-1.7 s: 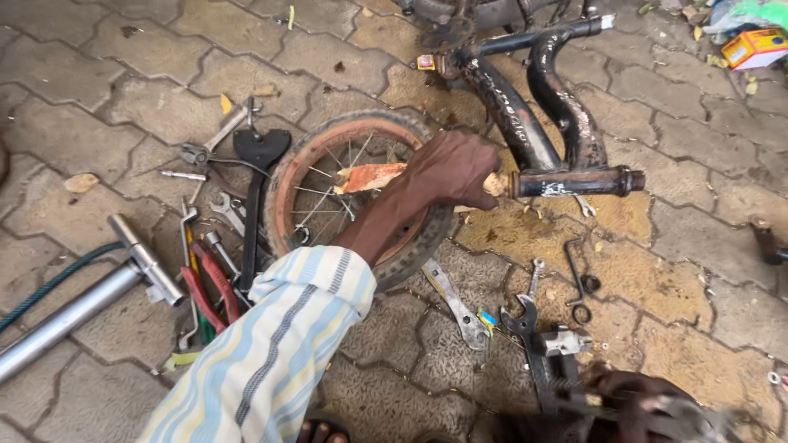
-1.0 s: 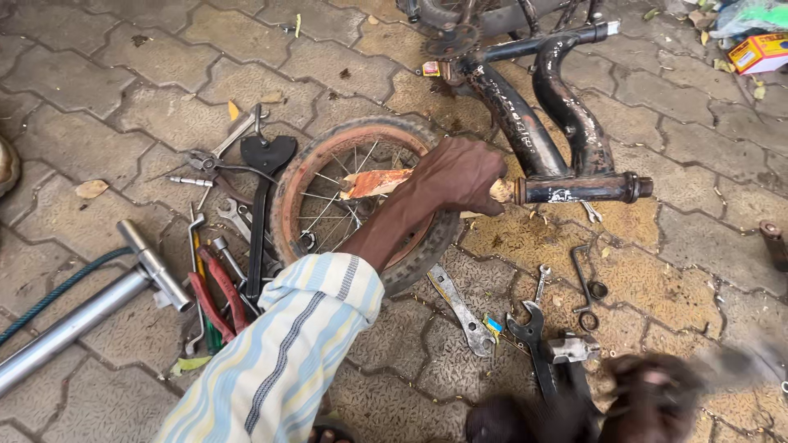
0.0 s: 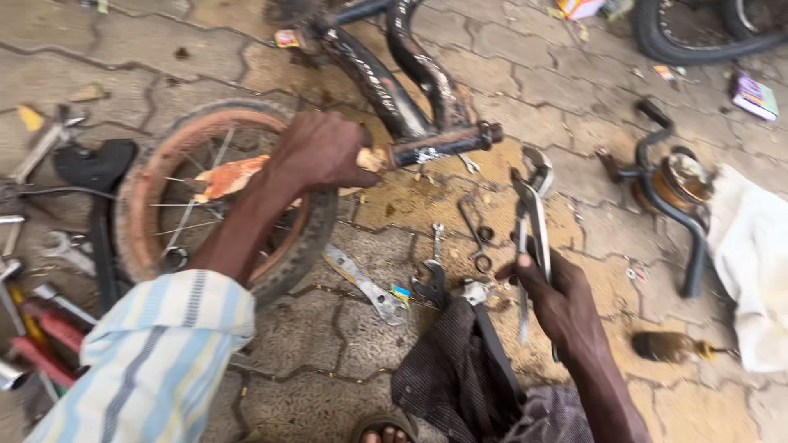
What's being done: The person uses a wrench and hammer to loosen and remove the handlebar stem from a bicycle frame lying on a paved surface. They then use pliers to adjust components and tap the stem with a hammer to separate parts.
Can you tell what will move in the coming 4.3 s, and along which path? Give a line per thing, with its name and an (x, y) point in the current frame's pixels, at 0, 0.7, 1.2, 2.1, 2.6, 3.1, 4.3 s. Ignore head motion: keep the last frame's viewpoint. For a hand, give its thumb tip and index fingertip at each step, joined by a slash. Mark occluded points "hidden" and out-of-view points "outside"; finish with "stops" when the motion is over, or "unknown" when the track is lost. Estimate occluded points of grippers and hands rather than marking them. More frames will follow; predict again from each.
silver slip-joint pliers: (533, 234) (503, 235) (478, 245) (511, 203) (503, 195) (504, 189) (511, 194)
left hand: (374, 182)/(350, 162) (394, 172)/(375, 136) (437, 242)/(441, 243) (379, 189)/(362, 150) (382, 187)/(363, 151) (376, 171)/(328, 132) (378, 183)/(364, 144)
right hand: (522, 258)/(513, 254) (503, 261)/(485, 235) (465, 289)/(458, 295) (507, 241)/(513, 210) (496, 234)/(504, 198) (498, 232)/(505, 205) (504, 227)/(506, 226)

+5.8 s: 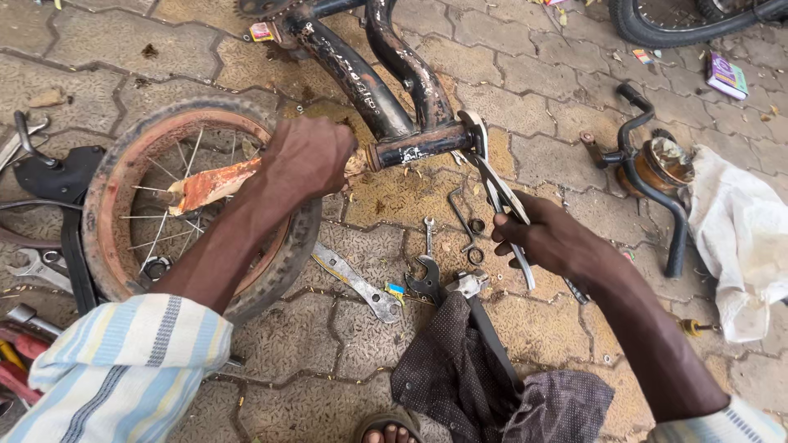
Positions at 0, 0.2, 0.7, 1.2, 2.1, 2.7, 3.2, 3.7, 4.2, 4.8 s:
silver slip-joint pliers: (502, 194) (508, 196) (506, 191) (479, 239) (507, 206) (510, 185) (494, 195) (493, 221) (482, 193) (476, 194)
small black bicycle frame with orange fork and wheel: (353, 144) (354, 145) (353, 150) (366, 162) (331, 116) (326, 118) (318, 126) (334, 124) (340, 122) (342, 124)
left hand: (329, 152)/(323, 162) (328, 152)/(323, 163) (319, 159)/(323, 165) (335, 164)/(345, 163) (326, 114)/(327, 113) (308, 117)/(313, 121) (280, 127)/(292, 122) (313, 125)/(308, 141) (312, 121)/(311, 140) (307, 138)/(314, 136)
right hand: (496, 221)/(499, 223) (498, 218)/(500, 219) (493, 221)/(495, 235) (465, 252)/(465, 278) (513, 230)/(502, 224) (512, 202)/(504, 209) (497, 233)/(508, 224) (485, 245)/(478, 220) (469, 218)/(472, 190) (458, 216)/(461, 229)

